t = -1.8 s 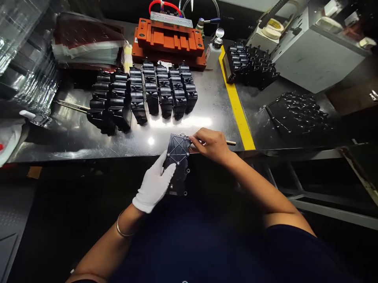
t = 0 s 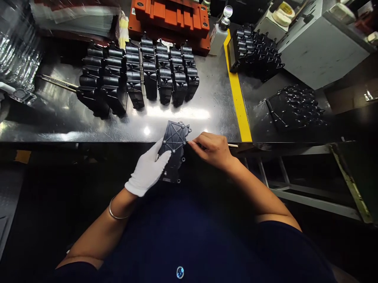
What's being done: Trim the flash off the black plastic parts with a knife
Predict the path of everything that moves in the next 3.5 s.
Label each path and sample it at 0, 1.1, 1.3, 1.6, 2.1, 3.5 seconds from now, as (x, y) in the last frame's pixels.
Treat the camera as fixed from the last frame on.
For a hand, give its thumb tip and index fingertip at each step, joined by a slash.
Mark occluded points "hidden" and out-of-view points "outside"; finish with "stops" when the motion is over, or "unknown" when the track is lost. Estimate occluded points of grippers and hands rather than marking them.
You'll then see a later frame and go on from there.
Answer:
black ribbed plastic housing: (175, 151) (174, 150) (174, 150) (174, 150) (174, 149) (172, 161)
slim metal trimming knife: (213, 144) (211, 145) (211, 146) (210, 148) (209, 150) (204, 142)
left hand: (172, 150)/(166, 135) (171, 149)/(166, 134) (172, 149)/(166, 134) (172, 149)/(167, 134) (172, 149)/(169, 137) (171, 160)/(172, 145)
right hand: (190, 140)/(197, 146) (191, 141)/(195, 145) (192, 141)/(195, 146) (192, 143)/(195, 149) (190, 145)/(193, 150) (197, 135)/(196, 137)

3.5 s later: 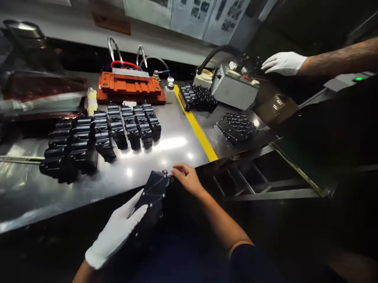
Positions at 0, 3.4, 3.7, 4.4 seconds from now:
black ribbed plastic housing: (151, 203) hidden outside (100, 216)
slim metal trimming knife: (178, 173) (165, 205) (174, 201) (179, 203)
right hand: (170, 169)/(171, 170) (160, 206)/(157, 204) (171, 196)/(169, 198) (169, 207)/(167, 205)

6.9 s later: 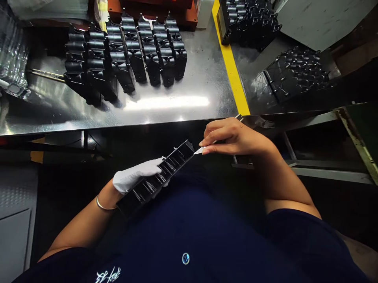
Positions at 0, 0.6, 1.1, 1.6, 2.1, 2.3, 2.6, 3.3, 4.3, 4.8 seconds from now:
black ribbed plastic housing: (157, 179) (161, 170) (171, 166) (172, 149) (172, 153) (173, 154) (173, 155) (173, 151) (167, 157) hidden
slim metal trimming knife: (217, 136) (209, 128) (210, 139) (209, 141) (211, 149) (214, 148) (211, 154) (212, 148) (204, 151) (208, 146)
left hand: (165, 168)/(176, 167) (165, 161)/(174, 159) (179, 164)/(176, 153) (173, 158)/(157, 139) (175, 165)/(161, 145) (176, 167)/(164, 144) (176, 168)/(164, 145) (178, 165)/(163, 143) (176, 168)/(167, 150) unknown
right hand: (203, 153)/(199, 150) (196, 125)/(191, 130) (190, 137)/(189, 141) (188, 154)/(195, 144) (186, 164)/(205, 156) (188, 169)/(206, 157) (188, 171)/(211, 160) (186, 162)/(208, 158) (186, 162)/(196, 158) (189, 150)/(195, 155)

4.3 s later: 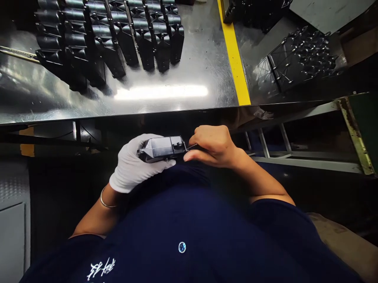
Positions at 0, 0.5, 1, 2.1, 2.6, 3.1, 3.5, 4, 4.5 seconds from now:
black ribbed plastic housing: (162, 149) hidden hidden (163, 164) (162, 162) (162, 161) (163, 160) (162, 160) (157, 146)
slim metal trimming knife: (202, 142) (206, 136) (206, 151) (191, 153) (194, 155) (193, 150) (194, 151) (195, 152) (197, 140)
right hand: (183, 154)/(193, 149) (186, 141)/(192, 147) (190, 165)/(202, 161) (175, 184)/(186, 160) (173, 179)/(190, 159) (173, 180)/(188, 157) (171, 177)/(188, 157) (170, 173)/(191, 157) (181, 143)/(184, 148)

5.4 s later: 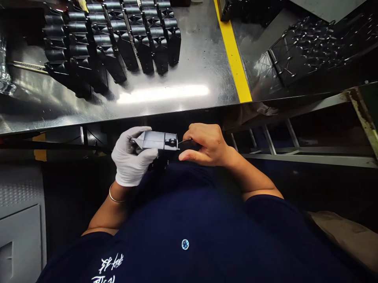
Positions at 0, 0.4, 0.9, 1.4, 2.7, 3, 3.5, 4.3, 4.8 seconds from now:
black ribbed plastic housing: (157, 143) (160, 147) (169, 151) (158, 149) (174, 103) (136, 131) (154, 140) (154, 143) (152, 141)
slim metal trimming knife: (193, 141) (198, 138) (196, 145) (196, 138) (217, 127) (192, 140) (189, 131) (191, 136) (190, 134)
left hand: (157, 149)/(148, 130) (169, 155)/(157, 132) (180, 160)/(168, 139) (171, 158)/(159, 141) (156, 142)/(155, 136) (147, 130)/(155, 127) (149, 135)/(162, 136) (150, 136)/(153, 127) (147, 135)/(152, 126)
right hand: (177, 160)/(186, 146) (181, 148)/(186, 148) (177, 136)/(179, 140) (186, 139)/(184, 145) (209, 112)/(201, 108) (176, 144)/(176, 134) (184, 134)/(173, 124) (183, 138)/(173, 128) (180, 137)/(175, 127)

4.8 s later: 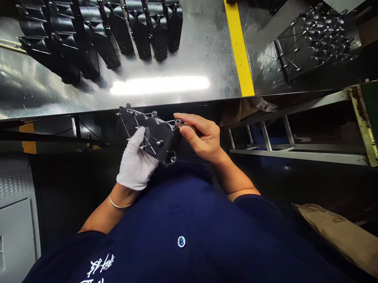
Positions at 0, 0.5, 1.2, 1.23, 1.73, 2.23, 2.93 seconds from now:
black ribbed plastic housing: (148, 134) (149, 134) (146, 131) (148, 137) (140, 137) (144, 137) (151, 137)
slim metal trimming knife: (190, 127) (195, 127) (194, 128) (190, 125) (198, 149) (202, 160) (199, 150)
left hand: (144, 128)/(148, 118) (146, 129)/(150, 119) (145, 129)/(153, 123) (147, 132)/(155, 126) (148, 141)/(141, 125) unknown
right hand: (180, 130)/(173, 119) (186, 121)/(191, 123) (184, 123)/(187, 124) (185, 121)/(187, 123) (189, 174)/(187, 157) (183, 182)/(201, 163) (184, 167)/(192, 150)

